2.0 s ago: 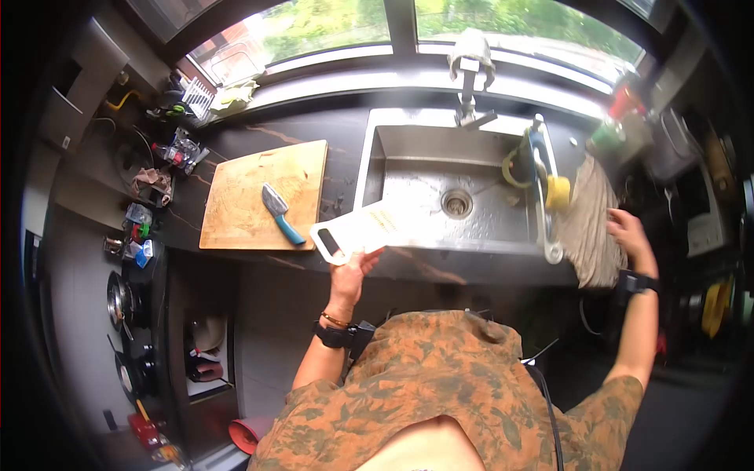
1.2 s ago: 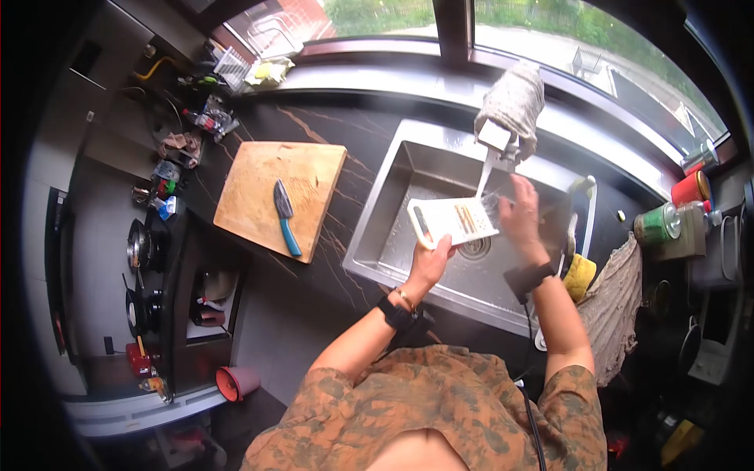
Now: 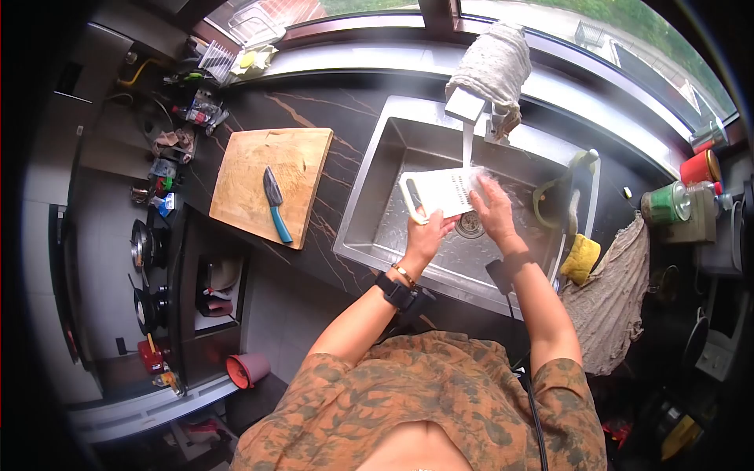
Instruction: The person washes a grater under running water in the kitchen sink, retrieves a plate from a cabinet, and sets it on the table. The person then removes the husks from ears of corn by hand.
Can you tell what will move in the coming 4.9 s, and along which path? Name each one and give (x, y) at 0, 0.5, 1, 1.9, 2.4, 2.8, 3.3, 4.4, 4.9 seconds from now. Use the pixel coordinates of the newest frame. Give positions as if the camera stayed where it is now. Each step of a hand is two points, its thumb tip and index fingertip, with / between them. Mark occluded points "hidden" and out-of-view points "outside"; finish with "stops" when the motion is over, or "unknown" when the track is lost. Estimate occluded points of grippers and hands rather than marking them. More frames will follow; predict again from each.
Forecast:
white flat grater: (448, 193) (433, 190) (455, 200) (461, 198) (457, 189) (452, 191) (456, 176) (400, 222) (393, 279)
left hand: (439, 207)/(445, 199) (431, 207)/(435, 200) (449, 217)/(453, 208) (468, 167)/(471, 159) (449, 164)/(437, 147) (445, 204)/(439, 191) (449, 196)/(441, 183) (398, 225)/(399, 219) (272, 310)/(273, 306)
right hand: (477, 194)/(473, 180) (449, 179)/(443, 174) (474, 194)/(467, 193) (475, 208)/(469, 192) (476, 207)/(471, 187) (468, 208)/(463, 192) (476, 186)/(469, 183) (420, 238)/(419, 236) (411, 283)/(407, 272)

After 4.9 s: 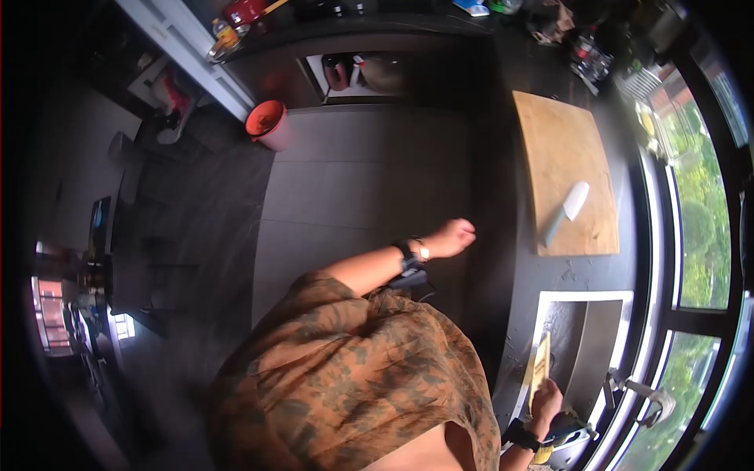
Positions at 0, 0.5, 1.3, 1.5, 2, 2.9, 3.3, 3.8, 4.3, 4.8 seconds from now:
white flat grater: (541, 367) (592, 331) hidden hidden hidden hidden hidden hidden hidden hidden
dark cabinet door with white inner face: hidden hidden hidden hidden (492, 110) (454, 68) (454, 71) (445, 75) (438, 65) (439, 65)
left hand: (470, 238)/(469, 232) (293, 298)/(288, 298) (304, 222)/(307, 224) (311, 169)/(310, 173) (316, 151)/(315, 157) (419, 46)/(415, 40) (418, 44)/(417, 41) (414, 36)/(411, 40) (393, 32)/(392, 30) (390, 32)/(393, 29)
right hand: (548, 389)/(551, 380) (600, 340)/(599, 347) (506, 121)/(511, 102) (472, 115)/(487, 98) (470, 110)/(495, 100) (471, 86)/(474, 87) (519, 119)/(522, 119) (555, 138)/(564, 139) unknown

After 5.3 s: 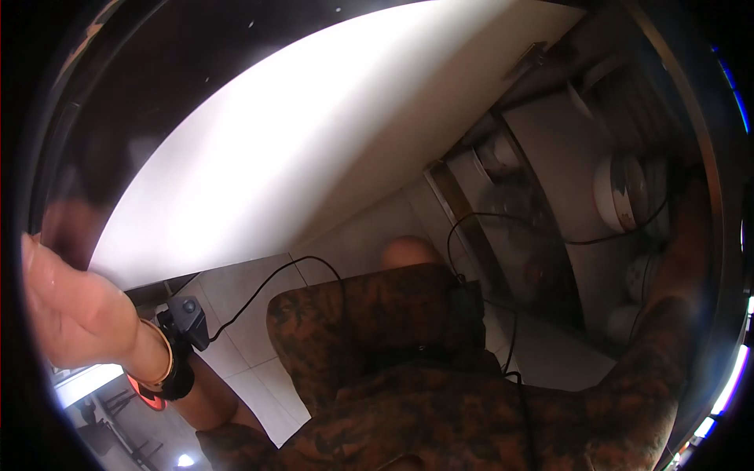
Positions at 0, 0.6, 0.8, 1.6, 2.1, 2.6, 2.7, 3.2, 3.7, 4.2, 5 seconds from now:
dark cabinet door with white inner face: (324, 147) (317, 160) (330, 157) (352, 145) (343, 132) (334, 144) (337, 147) (335, 143) (278, 160) stops
square marbled SUNNY plate: hidden hidden hidden hidden hidden hidden hidden hidden (612, 132) (496, 205) (519, 209)

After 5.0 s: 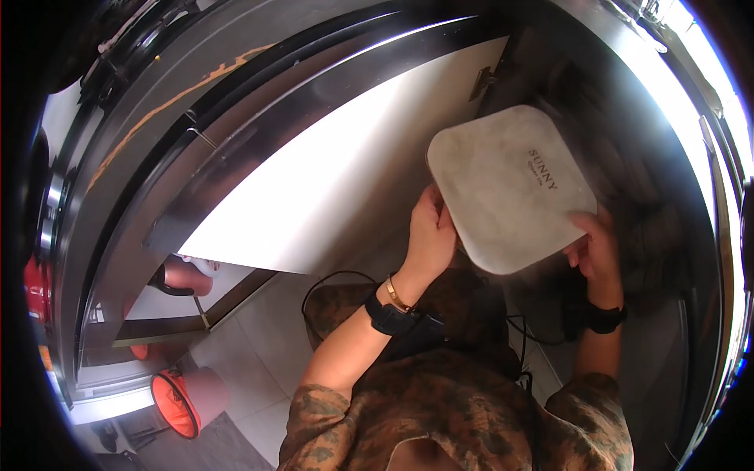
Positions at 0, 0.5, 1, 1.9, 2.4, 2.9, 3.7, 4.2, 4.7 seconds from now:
dark cabinet door with white inner face: (348, 171) (348, 171) (348, 171) (348, 171) (405, 132) (518, 195) hidden hidden hidden
round swirled glass plate: hidden (464, 243) (428, 287) (431, 282) (416, 291) outside hidden hidden hidden
left hand: (452, 198)/(454, 181) (418, 242)/(425, 230) (380, 293)/(385, 281) (385, 285)/(394, 273) (353, 303)/(360, 289) unknown
right hand: (578, 208)/(567, 199) (619, 152)/(613, 149) (616, 112)/(612, 110) (589, 121)/(588, 115) (426, 65)/(414, 34) (530, 156)/(539, 165) unknown

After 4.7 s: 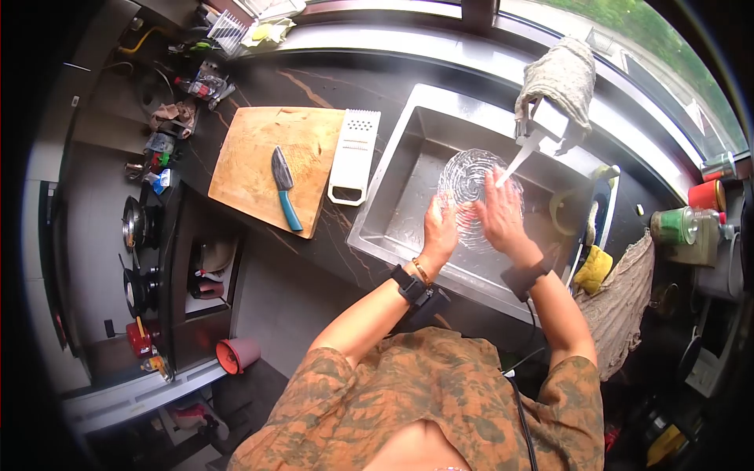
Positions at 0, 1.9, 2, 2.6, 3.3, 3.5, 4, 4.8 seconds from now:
round swirled glass plate: (478, 194) (279, 452) (277, 450) outside outside outside outside outside
left hand: (449, 197)/(455, 191) (286, 468)/(287, 462) (287, 466)/(287, 461) outside outside outside outside outside
right hand: (476, 206)/(484, 175) (297, 249)/(298, 247) (262, 257)/(263, 255) (212, 367)/(213, 367) (206, 407)/(207, 405) (205, 420)/(206, 417) outside outside

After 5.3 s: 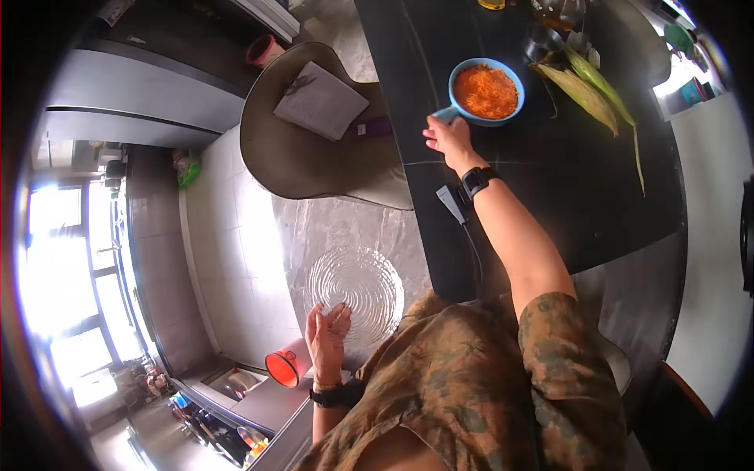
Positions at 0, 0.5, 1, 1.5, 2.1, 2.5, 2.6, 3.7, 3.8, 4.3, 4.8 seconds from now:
round swirled glass plate: (352, 297) (390, 266) (431, 222) (542, 215) (608, 213) (592, 167) (589, 162) (620, 202) stops
ear of corn with yellowish husk: (582, 97) (582, 97) (580, 90) (584, 96) (631, 152) (621, 146) (620, 148) (588, 170) (584, 168) (567, 172) (548, 166)
ear of corn with green husk: (597, 82) (597, 82) (597, 82) (604, 89) (649, 161) (642, 144) (641, 141) (624, 134) stops
left hand: (317, 313)/(322, 303) (348, 277)/(356, 266) (388, 247)/(388, 236) (510, 239)/(508, 225) (574, 192)/(576, 191) (555, 149)/(557, 148) (551, 143)/(553, 141) (605, 194)/(582, 165) (599, 197)/(579, 168) (579, 190)/(568, 166) (561, 179)/(559, 164)
right hand: (428, 118)/(431, 124) (565, 172)/(560, 164) (605, 121)/(607, 102) (599, 122)/(604, 103) (645, 170)/(633, 164) (636, 164)/(623, 155) (636, 166)/(622, 156) (601, 213)/(602, 182) (599, 210)/(594, 184) (606, 204)/(602, 190) (615, 212)/(606, 209)

